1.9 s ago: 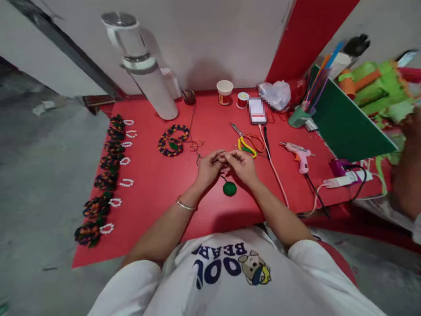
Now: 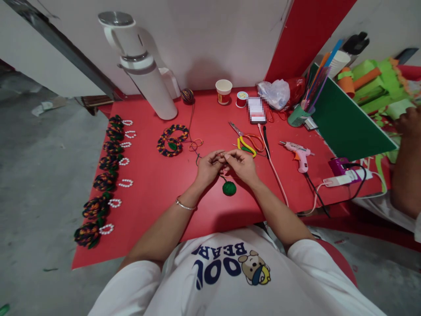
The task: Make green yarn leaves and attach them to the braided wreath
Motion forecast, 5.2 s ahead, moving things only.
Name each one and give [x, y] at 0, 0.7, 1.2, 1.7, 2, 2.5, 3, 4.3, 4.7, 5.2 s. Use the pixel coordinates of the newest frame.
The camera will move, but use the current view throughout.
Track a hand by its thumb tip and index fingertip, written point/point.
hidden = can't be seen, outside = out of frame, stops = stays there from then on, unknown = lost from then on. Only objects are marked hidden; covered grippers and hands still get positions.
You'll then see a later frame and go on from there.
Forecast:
left hand: [228, 160]/[225, 153] [227, 161]/[225, 152] [222, 160]/[224, 152] [221, 153]/[222, 152] [221, 154]/[225, 155] [220, 154]/[224, 156] [223, 157]/[225, 154] [223, 153]/[218, 162] [217, 147]/[217, 154] [225, 156]/[221, 157]

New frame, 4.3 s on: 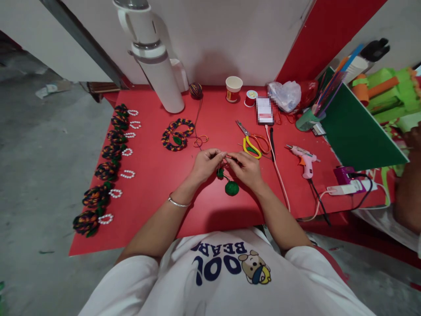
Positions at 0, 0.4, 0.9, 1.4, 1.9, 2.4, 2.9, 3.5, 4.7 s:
small green yarn leaf with yarn tail: [220, 174] [223, 168] [224, 167] [226, 167] stops
left hand: [230, 152]/[223, 161] [224, 146]/[223, 153] [232, 155]/[227, 156] [234, 159]/[231, 159] stops
right hand: [227, 159]/[223, 157] [232, 155]/[230, 158] stops

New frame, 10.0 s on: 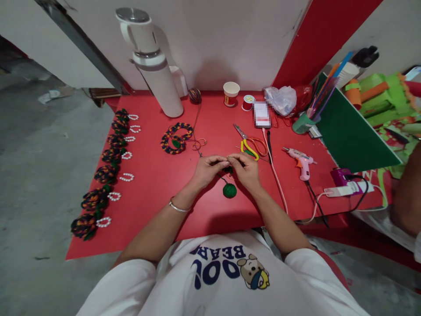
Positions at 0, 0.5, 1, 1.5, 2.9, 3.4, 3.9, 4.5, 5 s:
left hand: [232, 163]/[229, 163] [233, 162]/[228, 162] [233, 162]/[226, 159] [234, 163]/[226, 160] [228, 159]/[229, 159] [226, 160]/[228, 163] [223, 159]/[224, 164] [223, 158]/[227, 161] [221, 161]/[224, 164]

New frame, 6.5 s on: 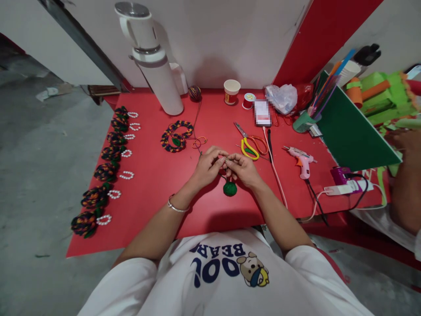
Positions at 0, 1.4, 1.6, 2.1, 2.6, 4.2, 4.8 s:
small green yarn leaf with yarn tail: [224, 172] [224, 172] [224, 172] [224, 173] [224, 171] [233, 168] [231, 167]
left hand: [224, 157]/[228, 158] [220, 157]/[222, 161] [220, 157]/[222, 160] [221, 156]/[223, 161] [214, 151]/[216, 144] [232, 166]/[238, 167] unknown
right hand: [224, 161]/[226, 162] [223, 161]/[225, 164] [223, 160]/[224, 165] [223, 160]/[225, 165] [225, 159]/[227, 162] [237, 148]/[233, 153] [240, 145]/[241, 150]

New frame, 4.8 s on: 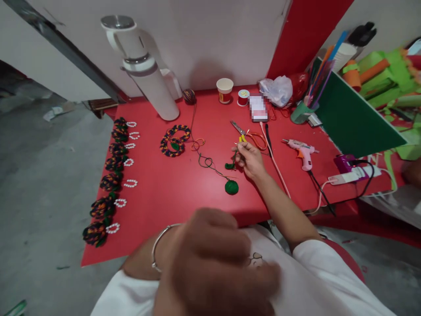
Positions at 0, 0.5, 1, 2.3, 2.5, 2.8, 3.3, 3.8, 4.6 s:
small green yarn leaf with yarn tail: [229, 166] [229, 166] [227, 169] [219, 173] [218, 176] [220, 176] [223, 176] [225, 169] [207, 153]
right hand: [234, 143]/[237, 148] [234, 146]/[234, 147] [241, 141]/[242, 142] [229, 150]/[230, 155] [229, 151]/[231, 153] [228, 151]/[233, 151] [230, 149]/[236, 150] [232, 147]/[235, 147] [238, 144]/[240, 144]

